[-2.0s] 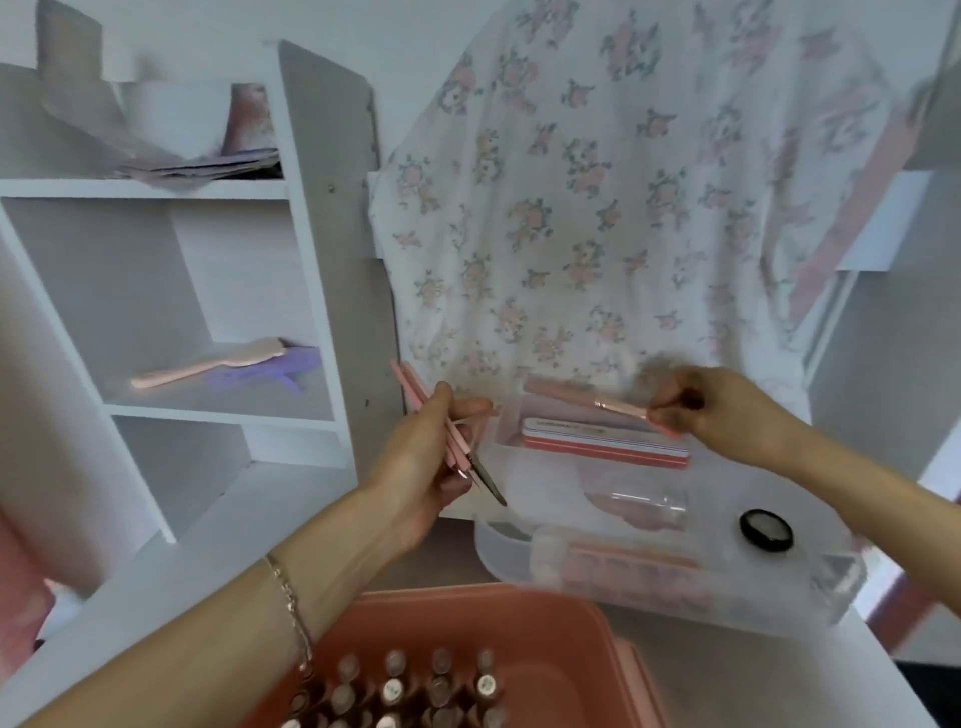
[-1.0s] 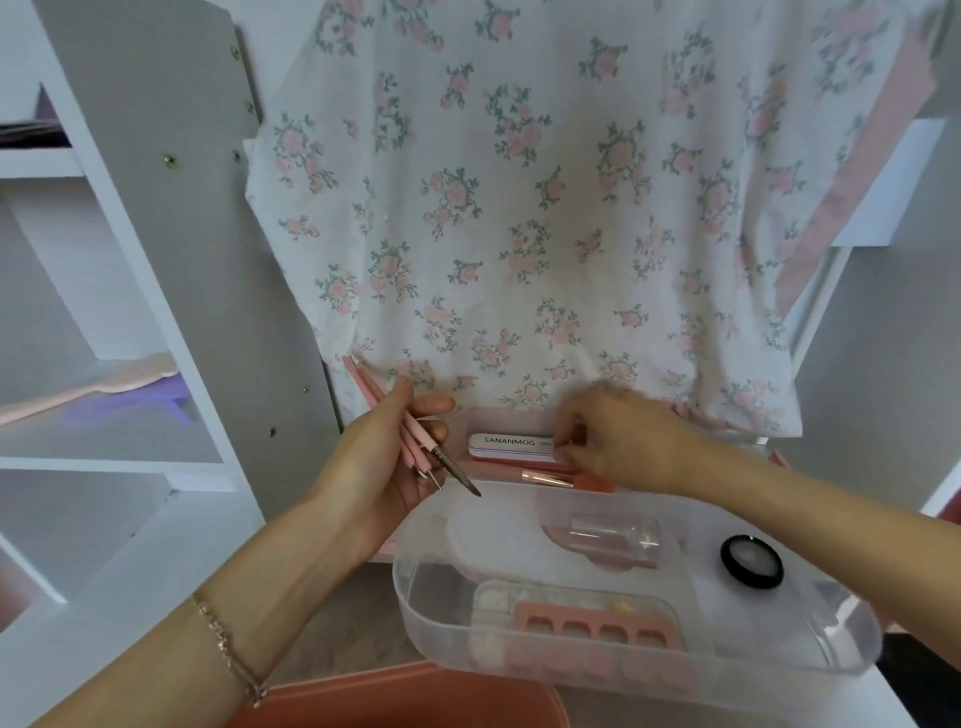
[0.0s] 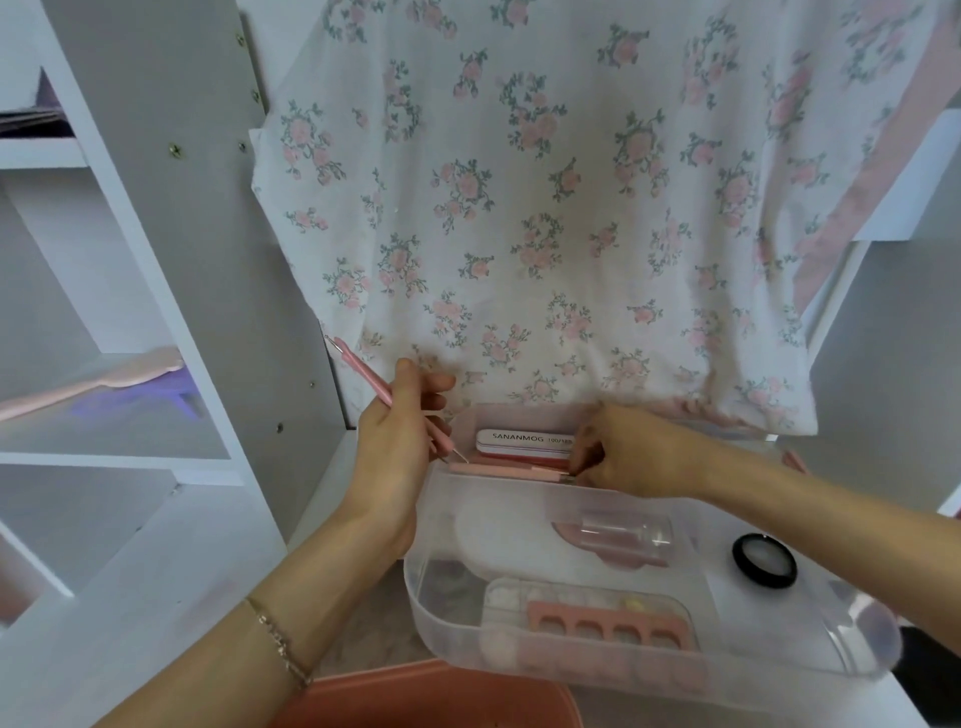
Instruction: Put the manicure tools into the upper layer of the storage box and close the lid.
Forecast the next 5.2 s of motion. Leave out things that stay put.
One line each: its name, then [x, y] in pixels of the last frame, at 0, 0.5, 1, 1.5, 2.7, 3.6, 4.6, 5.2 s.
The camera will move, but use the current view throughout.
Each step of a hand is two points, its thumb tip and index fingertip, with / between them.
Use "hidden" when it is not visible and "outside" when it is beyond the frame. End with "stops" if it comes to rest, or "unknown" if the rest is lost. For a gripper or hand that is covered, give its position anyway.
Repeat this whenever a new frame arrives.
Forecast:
pink manicure tool with dark metal tip: [518, 471] [497, 476] hidden hidden [556, 481] [550, 479] [558, 479] hidden
thin pink nail art tools: [390, 399] [398, 397] [420, 382] [526, 453] [560, 456] [560, 456] [560, 456] hidden
clear cylindrical nail stamper: [625, 536] [625, 536] [625, 536] [625, 536] [625, 536] [625, 536] [625, 536] [602, 533]
left hand: [404, 357]/[457, 381] [412, 353]/[469, 383] [437, 338]/[495, 335] [478, 413]/[489, 405] [536, 475]/[525, 461] [530, 478]/[524, 466] [528, 478]/[526, 471] [540, 471]/[539, 478]
right hand: [572, 470]/[563, 480] [534, 421]/[559, 437] [461, 437]/[453, 448] [594, 459]/[615, 483] [586, 480]/[607, 489] [565, 474]/[602, 467] [586, 455]/[612, 457] [588, 539]/[552, 503]

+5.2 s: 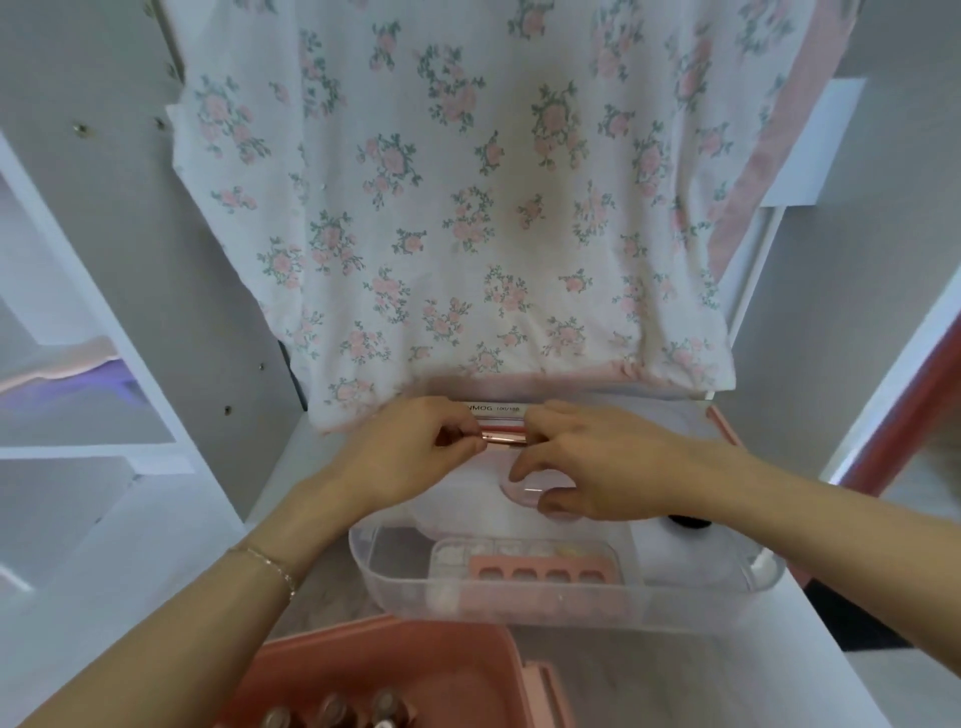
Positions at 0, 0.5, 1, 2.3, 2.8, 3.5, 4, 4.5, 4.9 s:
pink brush with orange bristles: [500, 437] [492, 441] [501, 443] [504, 443] outside stops
clear cylindrical nail stamper: [544, 492] [547, 488] [662, 462] outside stops
small round black jar: [689, 518] [689, 518] [689, 518] [716, 600] outside stops
clear plastic organizer tray: [565, 518] [565, 518] [565, 518] [565, 518] [565, 518] [523, 518] [397, 605] outside outside
left hand: [484, 438]/[485, 445] [482, 438]/[468, 457] [481, 437]/[469, 453] [481, 436]/[472, 450] [445, 395]/[456, 396] [352, 438]/[354, 463] [163, 527]/[165, 556] outside outside
right hand: [529, 498]/[498, 468] [522, 483]/[502, 466] [639, 408]/[641, 408] [685, 508]/[621, 513] [688, 436]/[694, 395] [705, 450]/[677, 434] [617, 492]/[585, 509] [503, 653]/[469, 598] [529, 712]/[483, 709]

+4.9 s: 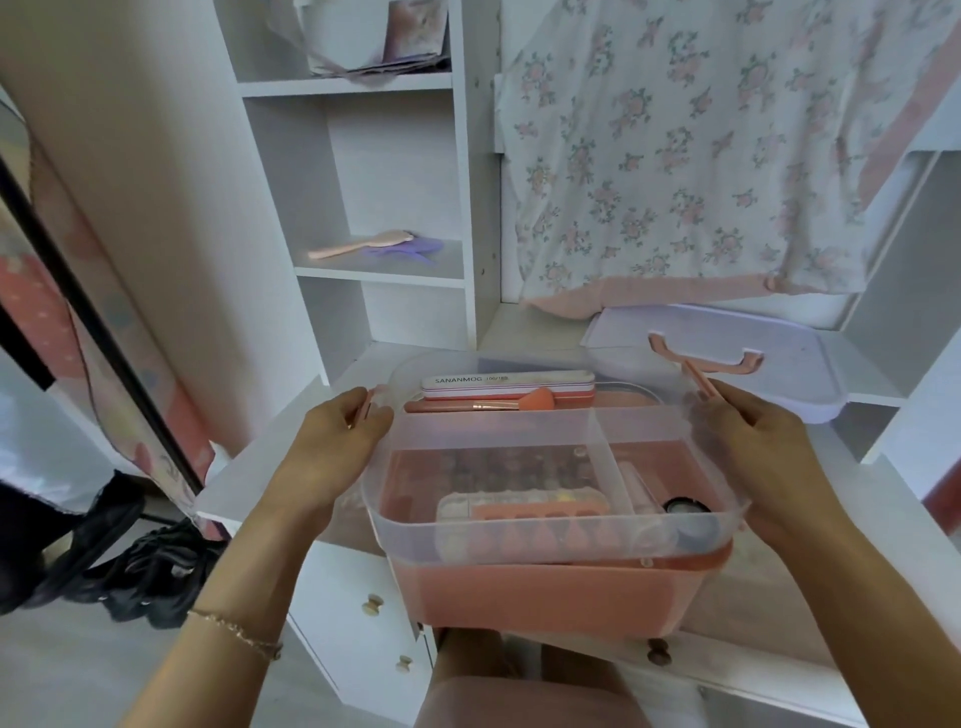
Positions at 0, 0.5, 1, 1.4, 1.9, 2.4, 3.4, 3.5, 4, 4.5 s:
clear plastic organizer tray: [548, 456] [552, 456] [552, 459] [550, 462] [545, 456] [512, 433] [502, 430] [499, 429] [505, 430] [507, 431]
pink storage box base: [553, 578] [553, 578] [553, 578] [548, 581] [539, 571] [506, 540] stops
left hand: [388, 403]/[395, 421] [393, 399]/[404, 412] [391, 404]/[412, 412] [393, 408]/[412, 420] [389, 402]/[401, 411] [379, 374]/[378, 366] [717, 469]/[686, 436] [703, 473]/[678, 447] [702, 476]/[675, 459] [693, 486]/[666, 477]
right hand: [701, 393]/[674, 387] [703, 388]/[678, 387] [706, 401]/[682, 408] [706, 391]/[680, 387] [703, 382]/[676, 373] [674, 371]/[647, 365] [701, 468]/[672, 450] [692, 471]/[666, 454] [685, 482]/[673, 429] [697, 475]/[689, 438]

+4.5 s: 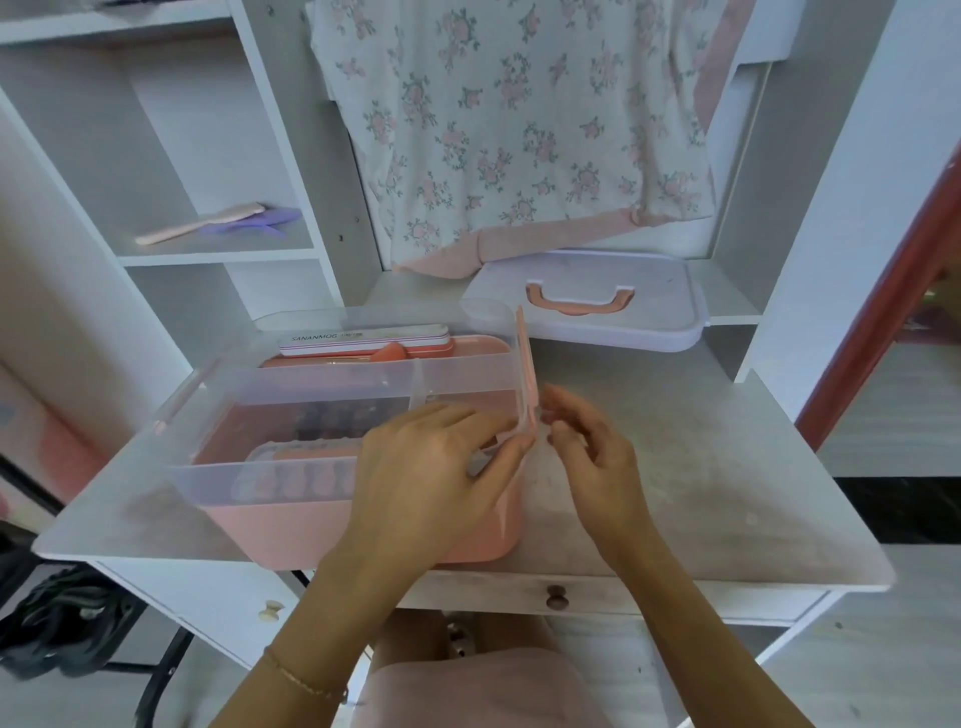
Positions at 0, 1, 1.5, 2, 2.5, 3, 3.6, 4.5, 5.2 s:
clear plastic organizer tray: [354, 405] [393, 396] [401, 395] [410, 389] [400, 393] [398, 394] [397, 441] stops
white lid with pink handle: [586, 299] [586, 299] [586, 299] [586, 299] [586, 299] [586, 299] [586, 299] [584, 297] [602, 259]
left hand: [526, 433]/[513, 427] [147, 460]/[227, 443] [131, 410]/[183, 378] [215, 467]/[259, 464] [189, 474]/[213, 416] [146, 412]/[158, 395] [505, 260]/[492, 244] [546, 309]/[538, 297] [511, 264]/[499, 231]
right hand: [552, 419]/[538, 383] [305, 460]/[328, 463] [320, 437]/[359, 459] [265, 462]/[301, 453] [263, 459]/[300, 457] [270, 460]/[294, 458] [578, 219]/[563, 213] [572, 250]/[568, 270] [567, 193]/[564, 213]

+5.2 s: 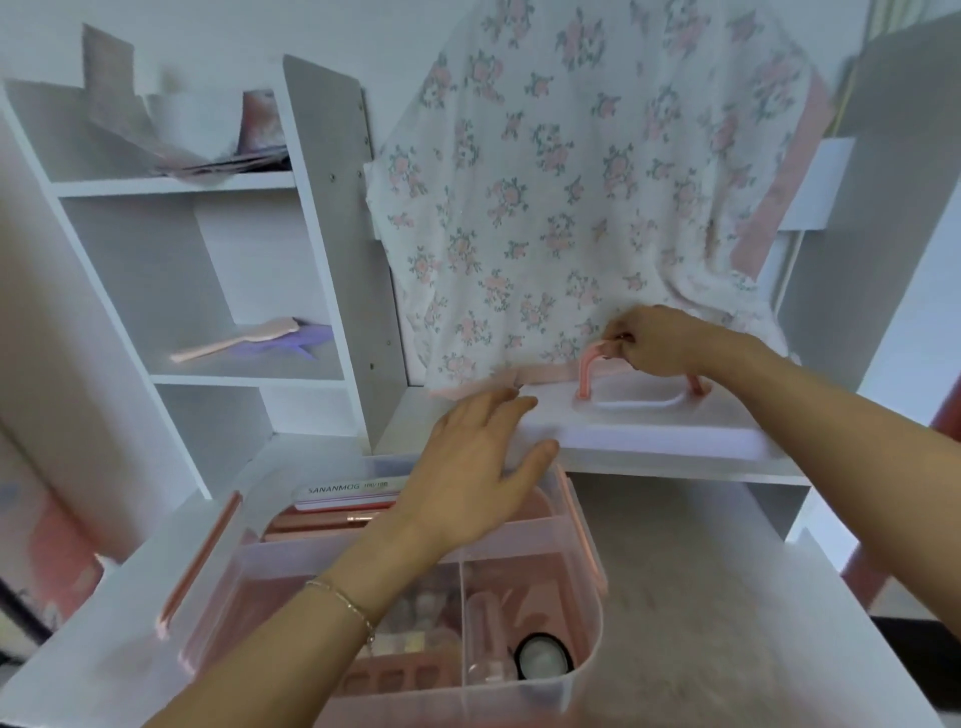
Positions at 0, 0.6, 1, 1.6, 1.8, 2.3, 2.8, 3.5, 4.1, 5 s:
white lid with pink handle: [643, 413] [548, 446] [439, 477] [292, 527] [309, 553] [362, 570] [381, 571] [383, 560] stops
left hand: [553, 439]/[538, 390] [415, 413]/[410, 368] [195, 468]/[214, 434] [166, 577]/[180, 564] [141, 564]/[190, 553] [166, 564]/[200, 557] [146, 551]/[160, 572] [224, 562]/[248, 507] [478, 559]/[470, 507] [491, 565]/[483, 505]
right hand: [605, 340]/[601, 358] [526, 354]/[540, 386] [425, 369]/[437, 408] [275, 409]/[283, 412] [278, 437]/[291, 442] [347, 450]/[345, 491] [341, 468]/[366, 469] [306, 564]/[306, 501] [525, 417]/[499, 398] [538, 479]/[533, 466]

